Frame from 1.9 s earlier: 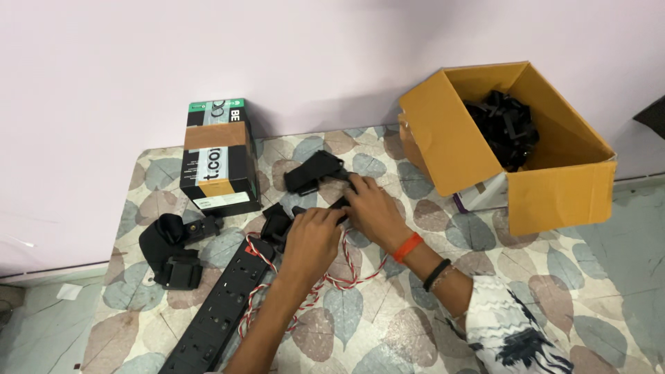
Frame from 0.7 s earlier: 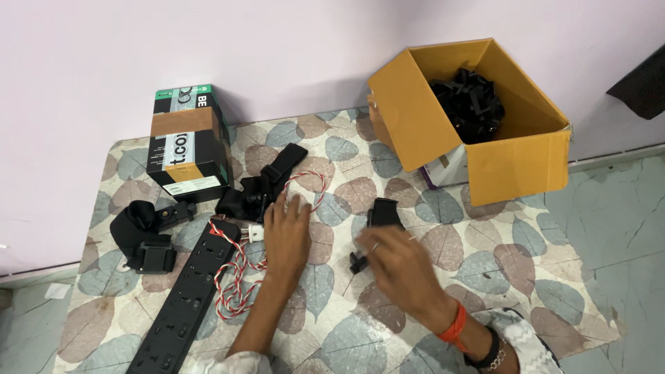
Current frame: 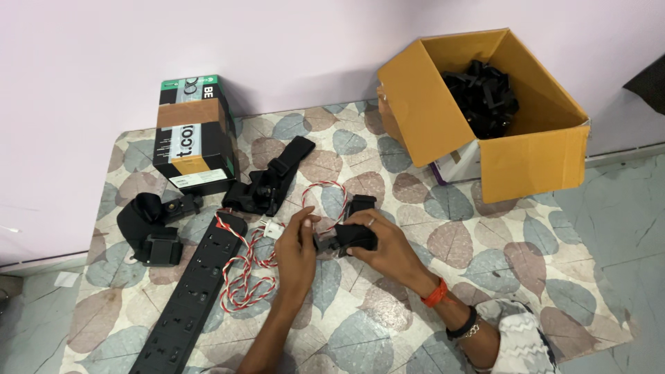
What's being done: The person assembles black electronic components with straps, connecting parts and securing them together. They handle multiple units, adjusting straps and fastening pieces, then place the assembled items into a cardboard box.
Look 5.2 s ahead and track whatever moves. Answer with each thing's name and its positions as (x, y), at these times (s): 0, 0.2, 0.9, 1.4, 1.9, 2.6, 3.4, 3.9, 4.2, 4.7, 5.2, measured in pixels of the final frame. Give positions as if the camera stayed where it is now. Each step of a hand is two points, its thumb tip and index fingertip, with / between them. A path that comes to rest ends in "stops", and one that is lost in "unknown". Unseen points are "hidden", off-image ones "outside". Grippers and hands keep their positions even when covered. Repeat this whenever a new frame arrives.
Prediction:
black strap mount with phone clamp: (348, 229) (340, 232) (339, 227) (338, 221) (338, 223) (338, 227) (336, 225) (335, 224) (338, 228) (335, 224) (329, 223)
left hand: (307, 223)/(311, 211) (301, 219)/(316, 212) (322, 254)/(331, 220) (328, 248)/(314, 211) (340, 246)/(330, 221) (340, 245)/(328, 221) (335, 240)/(325, 222) (334, 240)/(325, 221) (338, 247)/(330, 224) (334, 241)/(325, 222) (325, 235)/(286, 206)
right hand: (349, 254)/(347, 223) (346, 253)/(345, 225) (361, 237)/(361, 208) (372, 230)/(371, 224) (373, 225)/(367, 218) (373, 220)/(364, 229) (374, 224)/(373, 218) (374, 225)/(369, 221) (376, 222)/(366, 233) (368, 235)/(365, 226) (356, 249)/(356, 240)

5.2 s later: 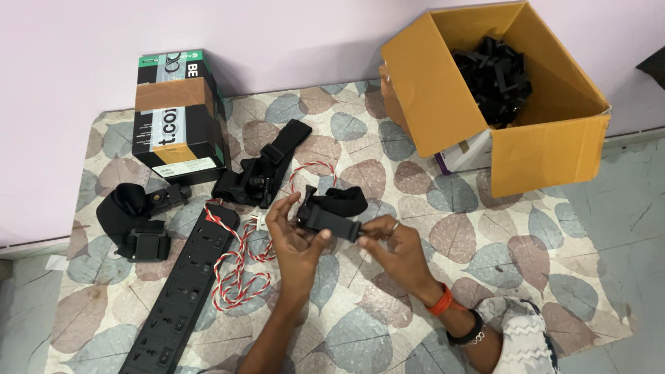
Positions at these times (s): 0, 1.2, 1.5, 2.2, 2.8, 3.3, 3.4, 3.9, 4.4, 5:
black strap mount with phone clamp: (332, 215) (353, 233) (356, 232) (361, 232) (372, 223) (394, 227) (397, 227) (372, 221) (335, 222) (328, 209)
left hand: (329, 229)/(286, 197) (346, 236)/(352, 213) (345, 235)/(346, 224) (334, 248)/(334, 253) (341, 245)/(341, 246) (349, 251)/(349, 253) (351, 249)/(348, 256) (335, 227)/(335, 234) (316, 216)/(326, 202) (304, 217)/(311, 204)
right hand: (361, 243)/(361, 233) (351, 255)/(366, 202) (362, 250)/(368, 202) (384, 234)/(359, 215) (402, 216)/(396, 185) (423, 198)/(436, 169) (422, 196)/(435, 166) (387, 263)/(374, 256) (337, 303)/(351, 271) (370, 248)/(368, 213)

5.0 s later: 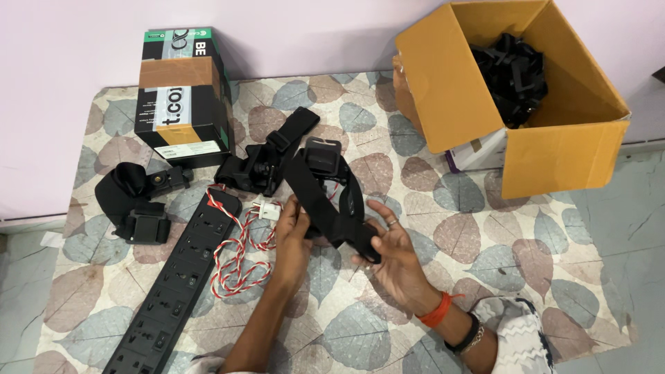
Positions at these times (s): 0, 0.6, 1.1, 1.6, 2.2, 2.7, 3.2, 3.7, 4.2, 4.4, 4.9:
black strap mount with phone clamp: (330, 199) (334, 213) (347, 219) (378, 214) (356, 207) (363, 208) (369, 214) (373, 205) (371, 209) (370, 209) (362, 214)
left hand: (306, 207)/(314, 193) (303, 206)/(308, 191) (322, 214)/(325, 205) (361, 249)/(367, 240) (298, 206)/(327, 204) (323, 219)/(344, 252) (333, 223)/(363, 245) (359, 240)/(365, 222) (359, 247)/(374, 244) (354, 241)/(372, 243) (352, 251)/(358, 233)
right hand: (372, 241)/(370, 206) (351, 262)/(352, 218) (360, 258)/(359, 232) (385, 230)/(388, 197) (380, 237)/(392, 202) (370, 238)/(384, 191) (373, 244)/(388, 194) (379, 234)/(409, 199) (389, 232)/(394, 226) (387, 227)/(393, 217) (370, 247)/(368, 233)

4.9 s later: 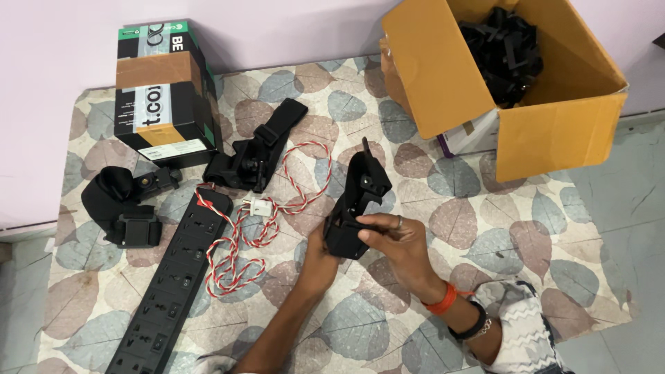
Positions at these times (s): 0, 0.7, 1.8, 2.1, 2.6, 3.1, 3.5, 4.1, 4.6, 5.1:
black strap mount with phone clamp: (355, 203) (365, 195) (372, 201) (366, 203) (353, 220) (355, 218) (350, 215) (351, 219) (344, 218) (356, 225)
left hand: (347, 240)/(353, 221) (341, 225)/(358, 229) (346, 231)/(364, 230) (342, 229)/(325, 192) (362, 250)/(357, 233) (361, 248)/(350, 213) (360, 245)/(353, 219) (364, 249)/(357, 225) (360, 242)/(349, 220) (369, 255)/(361, 232)
right hand: (365, 236)/(362, 222) (385, 208)/(392, 198) (369, 229)/(403, 174) (363, 233)/(390, 175) (387, 217)/(375, 206) (381, 227)/(374, 210) (375, 227)/(369, 204) (372, 224)/(371, 220) (386, 210)/(381, 193) (378, 224)/(380, 212)

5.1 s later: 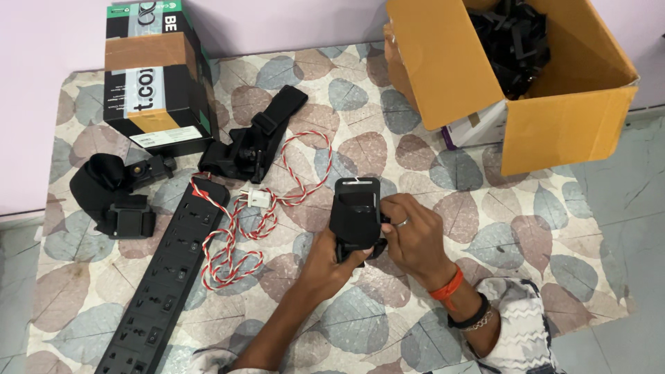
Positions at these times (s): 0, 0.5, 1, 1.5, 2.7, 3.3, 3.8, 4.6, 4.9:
black strap mount with phone clamp: (356, 218) (357, 217) (361, 216) (372, 227) (317, 204) (320, 206) (318, 206) (323, 202) (324, 199)
left hand: (369, 248)/(361, 226) (369, 248)/(360, 225) (373, 251)/(361, 218) (367, 256)/(357, 219) (337, 214)/(340, 210) (341, 222)/(332, 204) (339, 219)/(334, 204) (345, 232)/(331, 180) (341, 228)/(329, 177)
right hand: (379, 218)/(381, 206) (387, 215)/(388, 213) (390, 210)/(388, 221) (398, 204)/(384, 224) (368, 216)/(364, 212) (372, 214)/(369, 212) (369, 221)/(370, 211) (373, 225)/(374, 211) (368, 229)/(370, 212)

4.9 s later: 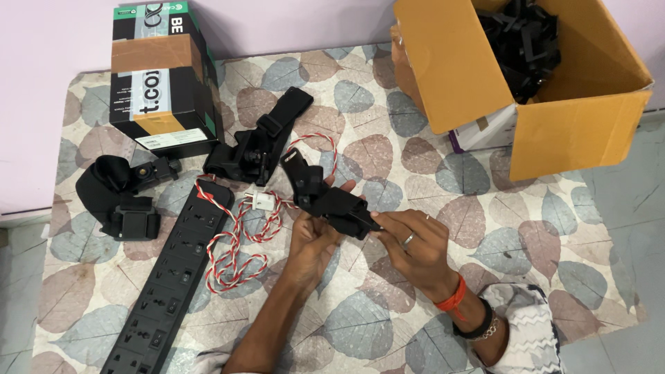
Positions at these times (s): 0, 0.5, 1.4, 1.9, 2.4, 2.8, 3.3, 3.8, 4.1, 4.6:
black strap mount with phone clamp: (328, 201) (328, 199) (324, 197) (318, 203) (339, 214) (348, 218) (313, 205) (318, 208) (323, 212) (324, 211)
left hand: (345, 230)/(333, 178) (342, 226)/(337, 208) (338, 237)/(327, 193) (327, 210)/(330, 196) (350, 222)/(349, 202) (364, 234)/(355, 205) (326, 211)/(322, 191) (336, 220)/(322, 192) (343, 226)/(325, 197) (349, 224)/(335, 197)
right hand: (372, 231)/(374, 214) (375, 228)/(380, 218) (375, 219)/(374, 213) (368, 228)/(369, 224) (375, 223)/(378, 210) (377, 220)/(384, 214) (370, 225)/(375, 216) (369, 225)/(377, 212) (375, 221)/(377, 215) (377, 215)/(374, 223)

